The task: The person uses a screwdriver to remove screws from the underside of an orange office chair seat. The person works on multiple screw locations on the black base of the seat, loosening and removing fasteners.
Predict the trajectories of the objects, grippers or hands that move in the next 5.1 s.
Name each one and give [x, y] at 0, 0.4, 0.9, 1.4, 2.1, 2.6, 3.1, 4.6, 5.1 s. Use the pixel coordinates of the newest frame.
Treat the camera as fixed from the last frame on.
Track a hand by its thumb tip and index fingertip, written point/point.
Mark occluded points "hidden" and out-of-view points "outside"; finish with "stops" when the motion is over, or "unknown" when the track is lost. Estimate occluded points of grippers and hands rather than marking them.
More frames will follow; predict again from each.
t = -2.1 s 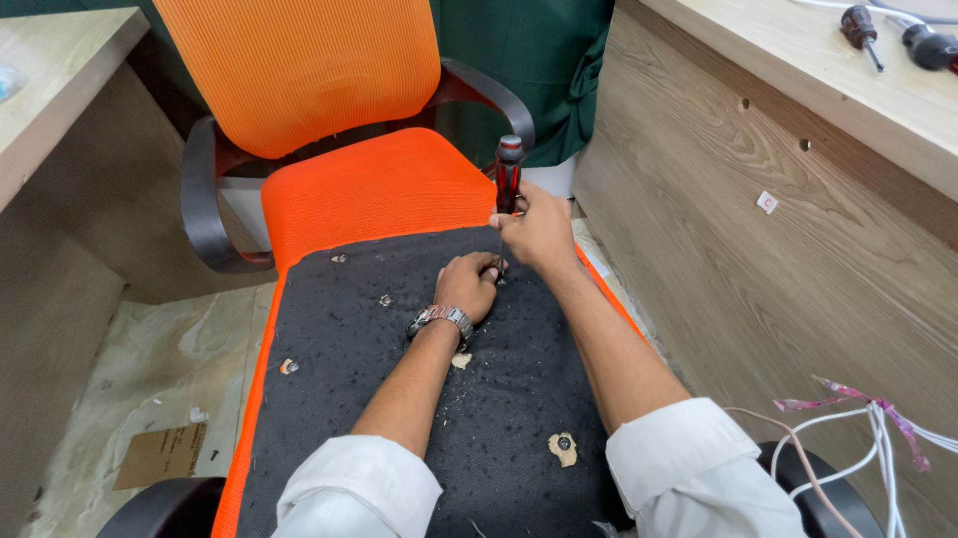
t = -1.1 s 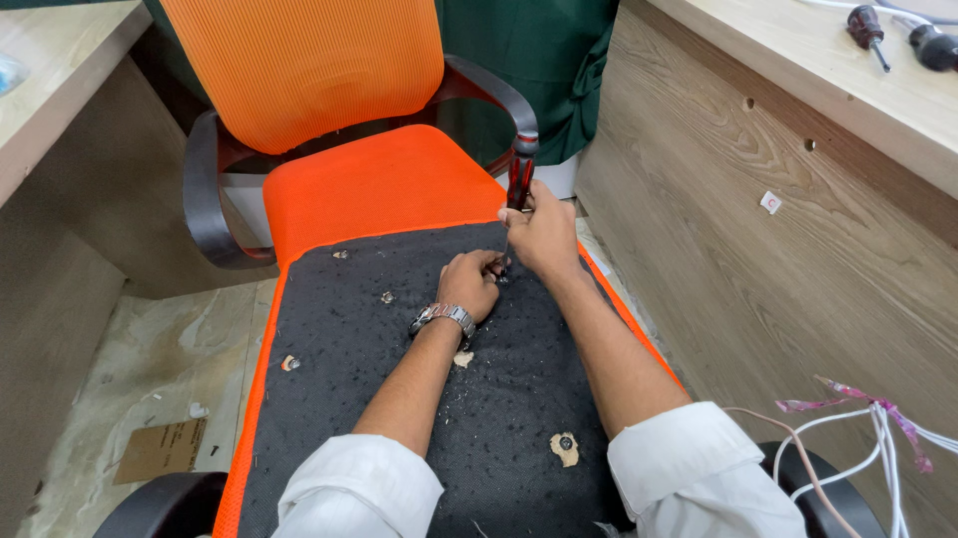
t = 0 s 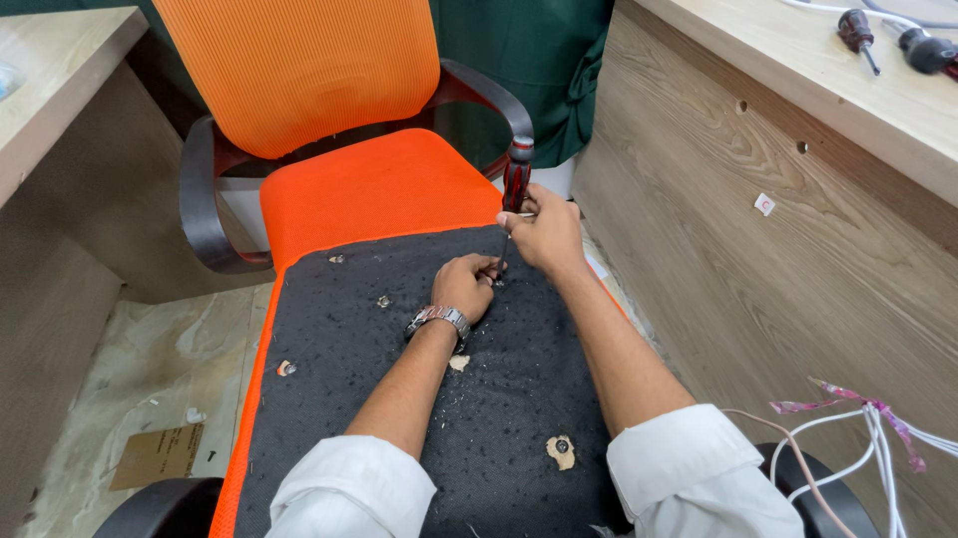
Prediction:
red and black long screwdriver: [513, 194] [503, 195] [503, 193] [517, 214] [526, 217] [491, 229] [519, 216] [527, 246] [510, 245]
left hand: [481, 278]/[500, 264] [482, 276]/[498, 266] [480, 276]/[495, 266] [484, 282]/[500, 279] [478, 281]/[492, 281] [462, 272]/[468, 265] [483, 283]/[500, 277] [503, 287]/[502, 266] [422, 279]/[422, 264]
right hand: [503, 219]/[512, 199] [494, 223]/[498, 197] [495, 221]/[507, 203] [519, 215]/[530, 180] [510, 225]/[524, 211] [481, 247]/[494, 228] [505, 229]/[528, 212] [515, 237]/[517, 250] [515, 257]/[508, 227]

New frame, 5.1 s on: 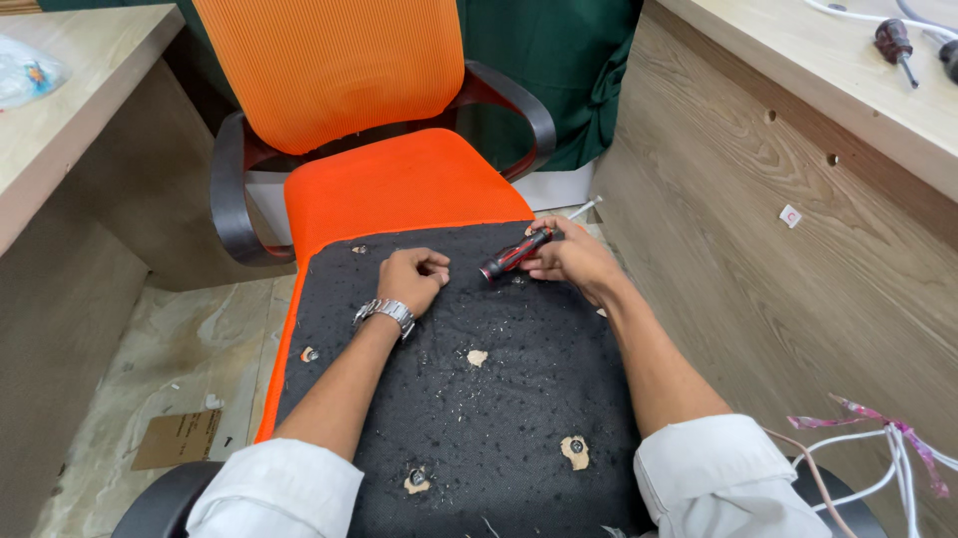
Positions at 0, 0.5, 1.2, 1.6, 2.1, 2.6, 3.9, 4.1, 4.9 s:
red and black long screwdriver: [531, 245] [565, 239] [570, 255] [593, 245] [600, 257] [576, 237] [490, 239] [490, 244] [476, 241]
orange seat cushion with black underside: [474, 384] [474, 384] [474, 384] [472, 380] [475, 368] [490, 327] [508, 333] [509, 333] [517, 335]
left hand: [443, 276]/[444, 260] [418, 289]/[417, 282] [411, 292]/[412, 288] [406, 290]/[363, 263] [361, 293]/[298, 257] [389, 291]/[368, 259] [439, 341]/[458, 312] [448, 393]/[461, 324] [449, 358]/[469, 310]
right hand: [536, 257]/[530, 227] [556, 251]/[585, 232] [572, 257]/[587, 243] [578, 256]/[613, 250] [590, 270]/[626, 266] [567, 248]/[588, 238] [443, 249]/[482, 260] [443, 254]/[484, 264] [431, 260]/[466, 250]

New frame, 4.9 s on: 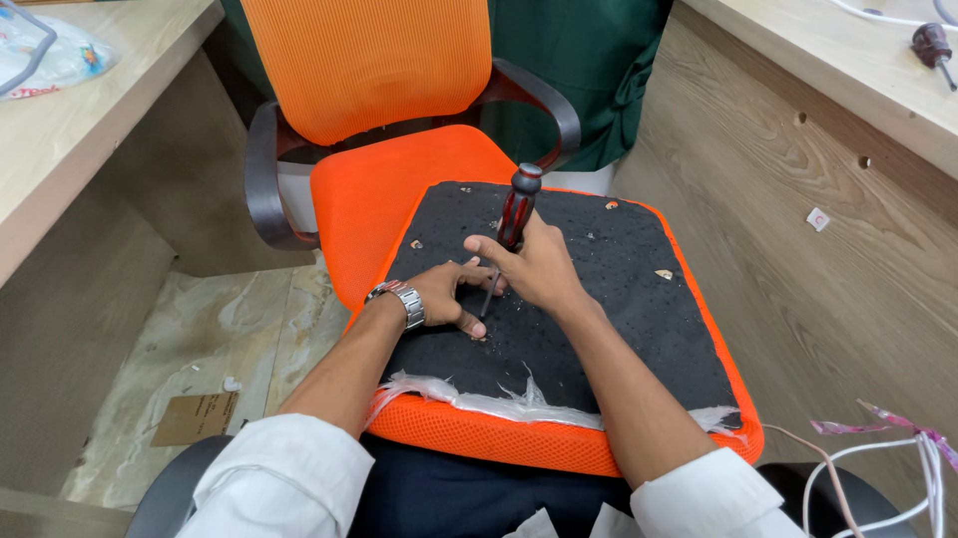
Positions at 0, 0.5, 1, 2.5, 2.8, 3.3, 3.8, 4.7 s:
red and black long screwdriver: [512, 224] [520, 221] [504, 223] [495, 234] [498, 232] [491, 227] [500, 226] [488, 229]
orange seat cushion with black underside: [548, 320] [545, 301] stops
left hand: [478, 341]/[497, 295] [494, 302]/[492, 293] [497, 300]/[493, 292] [497, 310]/[486, 305] [499, 307]/[485, 306] [498, 309]/[484, 308] [499, 310]/[485, 305] [491, 297]/[498, 290]
right hand: [468, 241]/[501, 233] [481, 231]/[508, 231] [480, 248]/[493, 230] [479, 262]/[482, 244] [483, 263]/[482, 242] [472, 232]/[473, 220] [472, 214]/[489, 235] [479, 247]/[470, 232]

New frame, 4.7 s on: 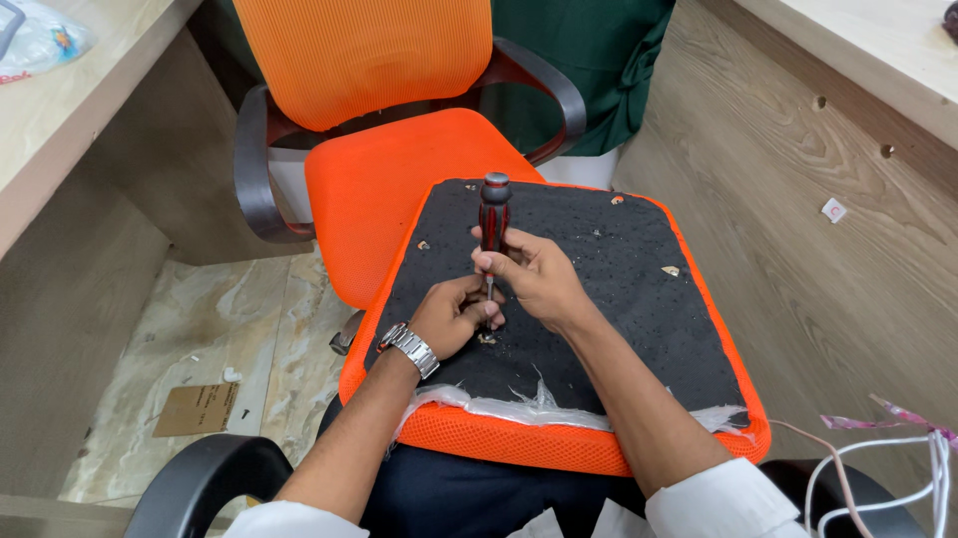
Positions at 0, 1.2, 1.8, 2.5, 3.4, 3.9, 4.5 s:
red and black long screwdriver: [493, 236] [487, 231] [503, 237] [515, 239] [498, 237] [512, 238] [508, 233]
right hand: [482, 257]/[472, 239] [485, 263]/[482, 232] [487, 265]/[490, 244] [493, 263]/[498, 247] [482, 272]/[486, 253] [492, 261]/[497, 247] [495, 268]/[496, 238]

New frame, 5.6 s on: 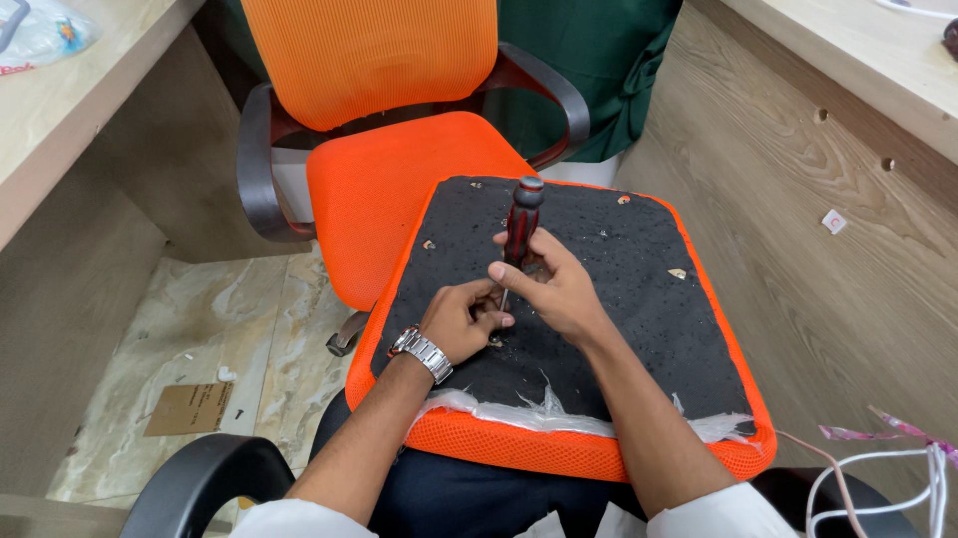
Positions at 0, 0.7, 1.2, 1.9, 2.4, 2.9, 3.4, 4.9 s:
left hand: [506, 319]/[499, 311] [510, 317]/[519, 301] [507, 313]/[515, 302] [508, 314]/[514, 299] [511, 316]/[522, 297] [510, 314]/[520, 302] [510, 319]/[509, 305] [508, 318]/[509, 309]
right hand: [496, 273]/[501, 245] [517, 274]/[521, 231] [518, 271]/[515, 238] stops

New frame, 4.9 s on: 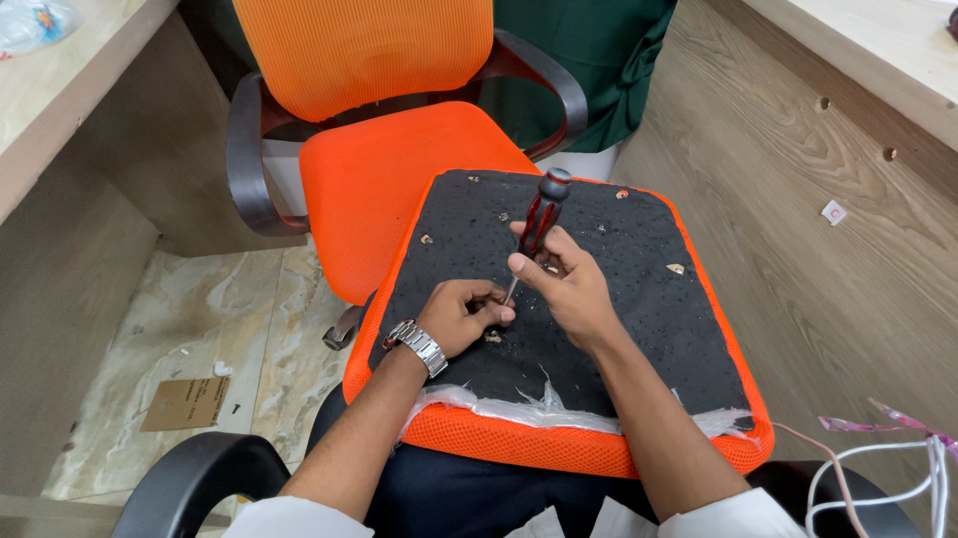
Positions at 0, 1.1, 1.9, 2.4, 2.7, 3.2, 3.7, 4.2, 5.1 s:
right hand: [511, 263]/[513, 229] [517, 262]/[514, 225] [515, 261]/[513, 227] [522, 260]/[520, 224] [512, 264]/[510, 235] [513, 267]/[508, 236] [515, 266]/[509, 238] [511, 271]/[502, 247] [519, 262]/[515, 230]

